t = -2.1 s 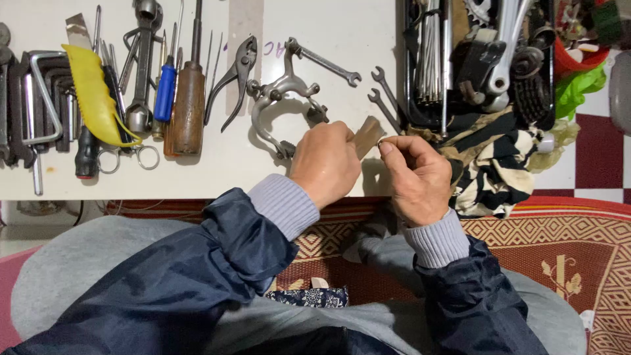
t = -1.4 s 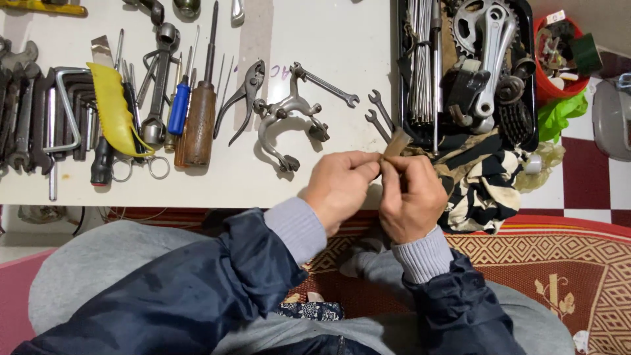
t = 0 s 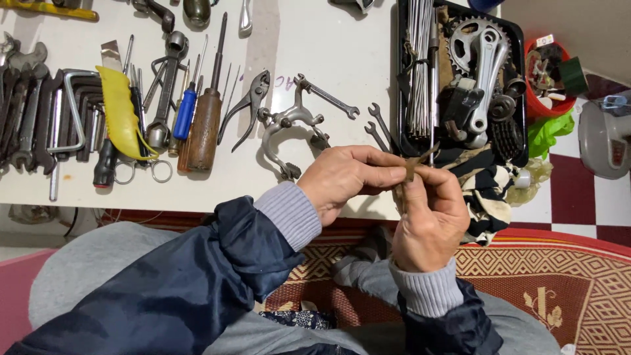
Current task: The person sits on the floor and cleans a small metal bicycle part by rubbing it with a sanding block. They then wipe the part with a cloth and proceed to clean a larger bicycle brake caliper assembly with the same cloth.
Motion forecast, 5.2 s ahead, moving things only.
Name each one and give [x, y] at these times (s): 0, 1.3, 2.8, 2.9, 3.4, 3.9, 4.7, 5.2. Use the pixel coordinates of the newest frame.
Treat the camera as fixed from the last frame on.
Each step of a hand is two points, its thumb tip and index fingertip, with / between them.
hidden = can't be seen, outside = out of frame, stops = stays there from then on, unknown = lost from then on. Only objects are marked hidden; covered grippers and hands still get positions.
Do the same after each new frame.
brown folded sandpaper: [411, 168] [432, 156] [425, 146] [426, 147] [426, 149] [427, 148] [394, 158] [370, 173]
small round metal nut: hidden hidden [415, 157] hidden hidden hidden [429, 174] hidden
left hand: [412, 172]/[405, 161] [400, 174]/[416, 163] [397, 164]/[410, 151] [393, 165]/[407, 152] [395, 169]/[409, 155] [390, 166]/[405, 154] [367, 167]/[378, 156] [345, 182]/[348, 163]
right hand: [413, 170]/[413, 168] [428, 162]/[423, 165] [420, 157]/[424, 158] [407, 162]/[412, 162] [415, 163]/[416, 162] [406, 159]/[409, 156] [433, 178]/[421, 174] [377, 174]/[375, 172]

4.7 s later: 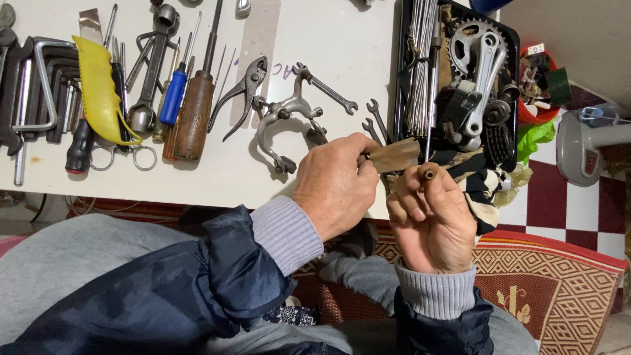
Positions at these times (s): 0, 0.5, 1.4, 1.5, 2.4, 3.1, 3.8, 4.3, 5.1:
brown folded sandpaper: [394, 156] [366, 170] [349, 176] stops
left hand: [366, 164]/[377, 153] [340, 178]/[344, 159] [335, 211]/[333, 199] [336, 212]/[339, 191] [336, 203]/[340, 183] [333, 205]/[339, 182] stops
right hand: [434, 179]/[422, 174] [373, 172]/[371, 169] [361, 170]/[363, 170] [361, 169]/[363, 170] [358, 173]/[359, 175] [357, 178]/[357, 176] [363, 167]/[365, 162] [362, 166]/[363, 163] [357, 173]/[360, 167]

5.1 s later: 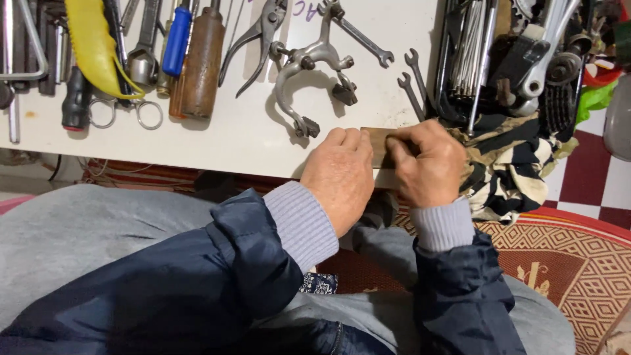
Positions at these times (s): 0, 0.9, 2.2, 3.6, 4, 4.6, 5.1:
left hand: [355, 176]/[363, 150] [348, 178]/[355, 161] [348, 177]/[358, 162] [350, 179]/[355, 165] stops
right hand: [389, 139]/[394, 133] [385, 146]/[388, 139] [387, 141]/[390, 135] [382, 141]/[379, 143] [383, 142]/[388, 139] [392, 140]/[397, 138] [389, 140]/[389, 136]

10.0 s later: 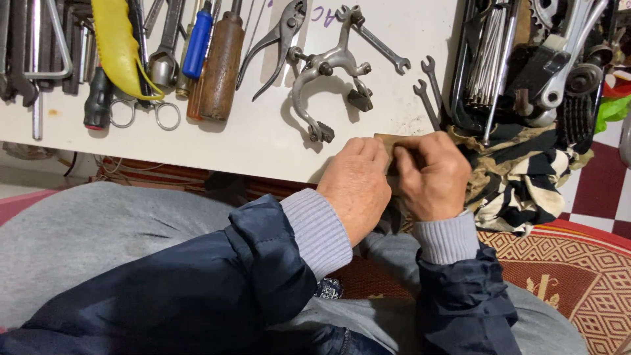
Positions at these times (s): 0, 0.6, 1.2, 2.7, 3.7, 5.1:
small round metal nut: hidden hidden hidden [447, 171] [399, 153] hidden
right hand: [400, 150]/[399, 142] [404, 148]/[401, 143] [402, 148]/[403, 146] [449, 172]/[437, 168] [404, 152]/[407, 151] [401, 150]/[397, 155]

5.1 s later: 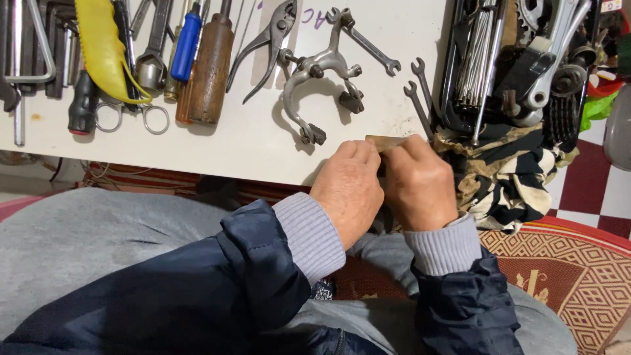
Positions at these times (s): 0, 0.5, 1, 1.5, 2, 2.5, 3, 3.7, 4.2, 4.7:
small round metal nut: hidden [382, 154] [381, 153] hidden hidden hidden [446, 158] [447, 154] [446, 147] [445, 143]
left hand: [356, 190]/[359, 177] [357, 190]/[360, 177] [358, 187]/[360, 174] [358, 187]/[361, 175] [356, 188]/[359, 175] [358, 191]/[360, 174] [353, 186]/[361, 164] stops
right hand: [392, 152]/[388, 156] [400, 153]/[396, 147] [386, 153]/[389, 148] [388, 155]/[391, 148] [386, 155]/[388, 149] [411, 154]/[411, 148] [453, 162]/[442, 157] [453, 157]/[443, 150] [454, 152]/[446, 147] [452, 150]/[449, 147]

